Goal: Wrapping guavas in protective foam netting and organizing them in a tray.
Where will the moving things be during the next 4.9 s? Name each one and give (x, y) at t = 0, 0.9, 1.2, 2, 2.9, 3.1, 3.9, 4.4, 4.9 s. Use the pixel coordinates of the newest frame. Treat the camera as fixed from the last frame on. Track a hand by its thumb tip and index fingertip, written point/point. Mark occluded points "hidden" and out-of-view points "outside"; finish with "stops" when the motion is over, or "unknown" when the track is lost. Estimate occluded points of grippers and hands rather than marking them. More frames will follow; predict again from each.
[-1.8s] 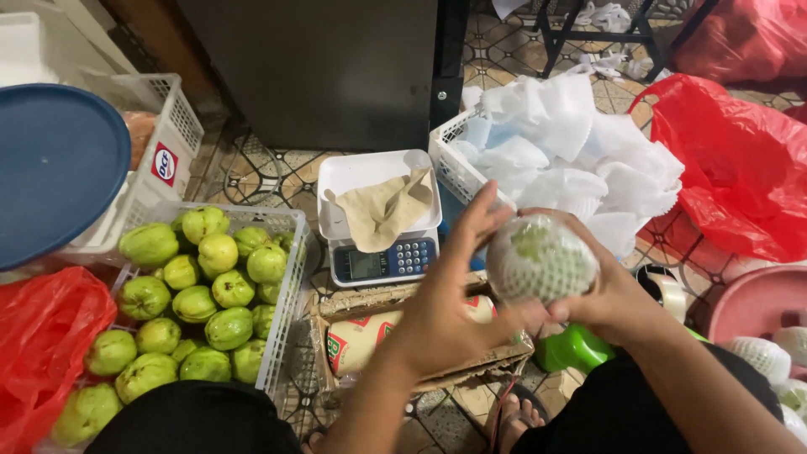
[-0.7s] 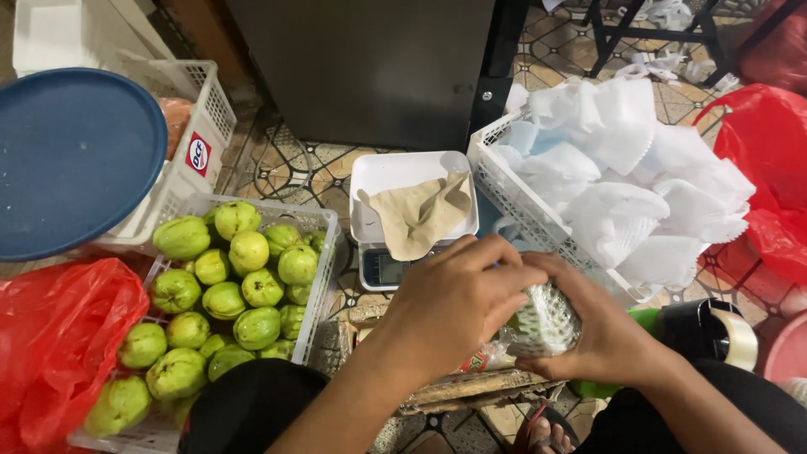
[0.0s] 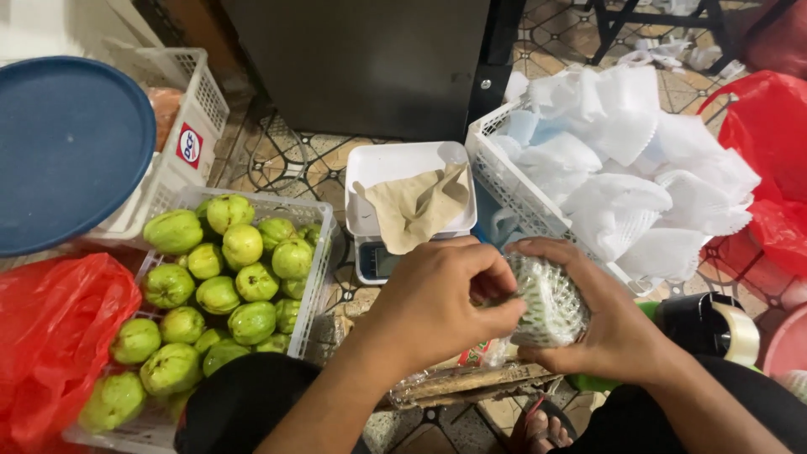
guava in white foam net and plastic wrap: (545, 301) (542, 297) (555, 294) (549, 309) (530, 331) (531, 313) (528, 305) (527, 329) (502, 311)
left hand: (516, 306)/(507, 301) (507, 278)/(529, 262) (493, 238)/(499, 219) (475, 209)/(471, 213) (480, 258)/(472, 254) (474, 265)/(501, 231) (489, 258)/(498, 248) (495, 268)/(501, 247) (487, 247)/(489, 236)
right hand: (522, 354)/(522, 249) (523, 347)/(529, 240) (560, 341)/(531, 260) (561, 347)/(519, 286) (540, 360)/(503, 304) (520, 355)/(536, 279) (514, 356)/(549, 267) (576, 314)/(498, 286) (560, 307)/(565, 261)

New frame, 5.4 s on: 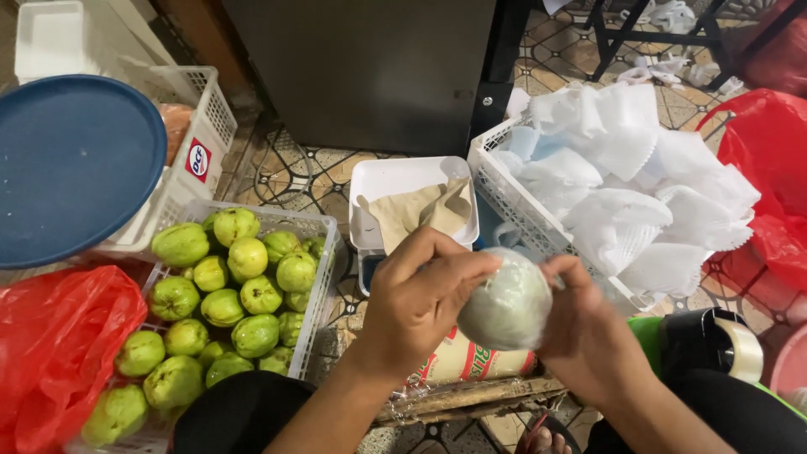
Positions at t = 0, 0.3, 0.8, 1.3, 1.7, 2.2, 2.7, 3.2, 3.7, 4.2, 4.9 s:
guava in white foam net and plastic wrap: (504, 300) (524, 335) (515, 318) (519, 320) (511, 301) (504, 289) (527, 269) (568, 282) (724, 357) (712, 299) (724, 314)
left hand: (480, 273)/(493, 255) (501, 284)/(506, 264) (488, 282)/(495, 263) (479, 277)/(495, 261) (489, 279)/(487, 258) (466, 260)/(470, 243) (480, 281)/(494, 244) (543, 306)/(496, 273) (731, 389)/(701, 323) (743, 299)/(661, 290) (766, 342)/(691, 289)
right hand: (582, 285)/(550, 278) (544, 279)/(510, 258) (560, 276)/(448, 324) (571, 298)/(501, 283) (553, 271)/(513, 243) (538, 301)/(529, 256) (525, 302)/(561, 249) (595, 324)/(617, 253) outside/(781, 323) (693, 380)/(686, 387) (706, 400)/(697, 404)

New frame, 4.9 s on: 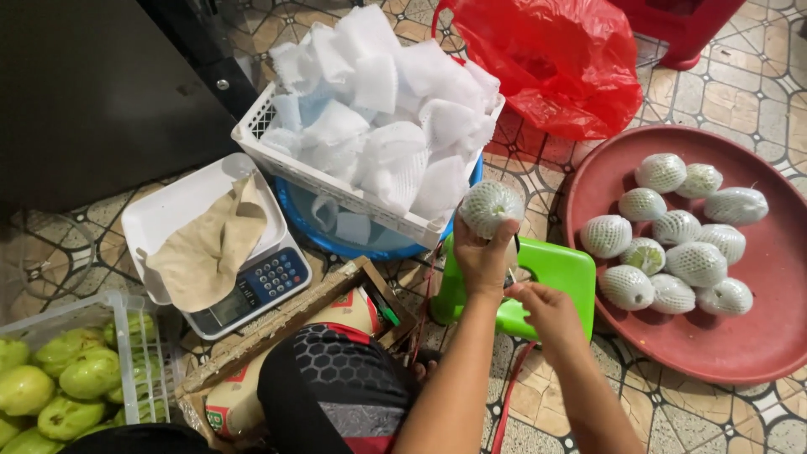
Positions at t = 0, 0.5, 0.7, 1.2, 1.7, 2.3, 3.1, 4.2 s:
guava in white foam net and plastic wrap: (492, 209) (471, 204) (464, 204) (482, 207) (504, 214) (510, 213) (517, 234) (669, 332)
left hand: (521, 222)/(467, 196) (475, 213)/(456, 194) (465, 212)/(451, 199) (489, 225)/(463, 207) (516, 242)/(479, 194) (516, 241)/(485, 195) (528, 246)/(516, 208) (423, 286)/(418, 249)
right hand: (510, 284)/(512, 286) (501, 304)/(493, 313) (502, 299)/(500, 320) (512, 313)/(503, 313) (542, 267)/(537, 210) (527, 248)/(521, 196) (547, 260)/(550, 231) (678, 341)/(660, 341)

